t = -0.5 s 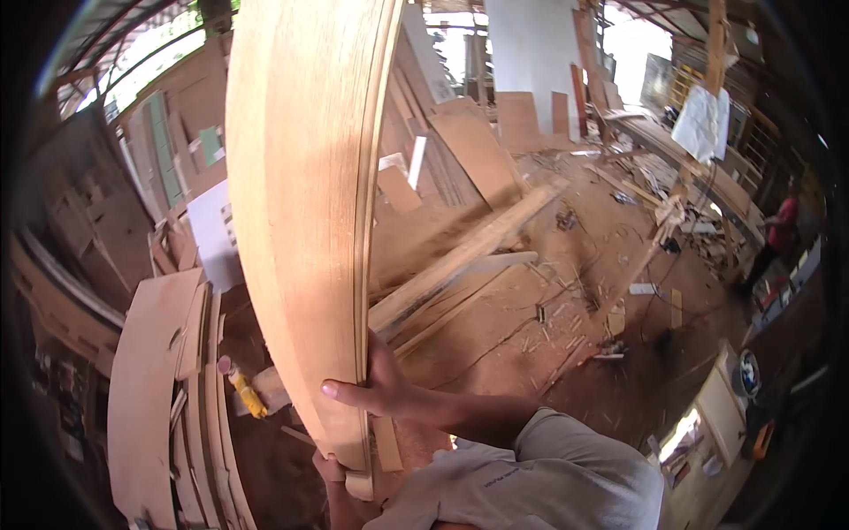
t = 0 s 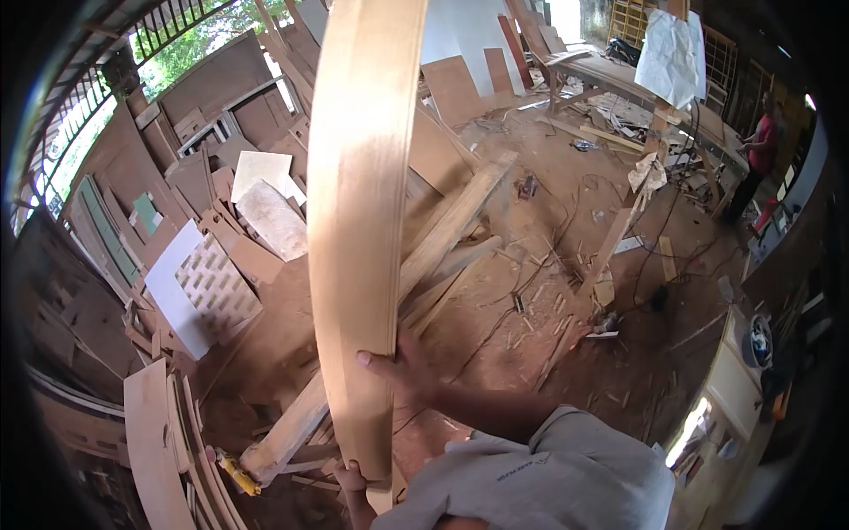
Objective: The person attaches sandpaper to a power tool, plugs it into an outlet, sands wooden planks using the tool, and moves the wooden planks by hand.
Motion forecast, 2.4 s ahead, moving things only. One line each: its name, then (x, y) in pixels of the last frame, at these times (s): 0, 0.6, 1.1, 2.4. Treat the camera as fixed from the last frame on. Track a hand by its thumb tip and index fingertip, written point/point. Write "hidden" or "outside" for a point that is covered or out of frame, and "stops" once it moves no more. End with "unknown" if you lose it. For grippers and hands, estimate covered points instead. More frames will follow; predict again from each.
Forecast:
long light wooden plank: (356, 325) (404, 242) (404, 293) (463, 199)
left hand: (351, 462)/(358, 457) (375, 329)/(370, 361) (400, 256)/(391, 290) (450, 221)/(425, 211)
right hand: (362, 357)/(361, 323) (423, 184)/(420, 183) (461, 176)/(455, 188) (494, 171)/(490, 179)

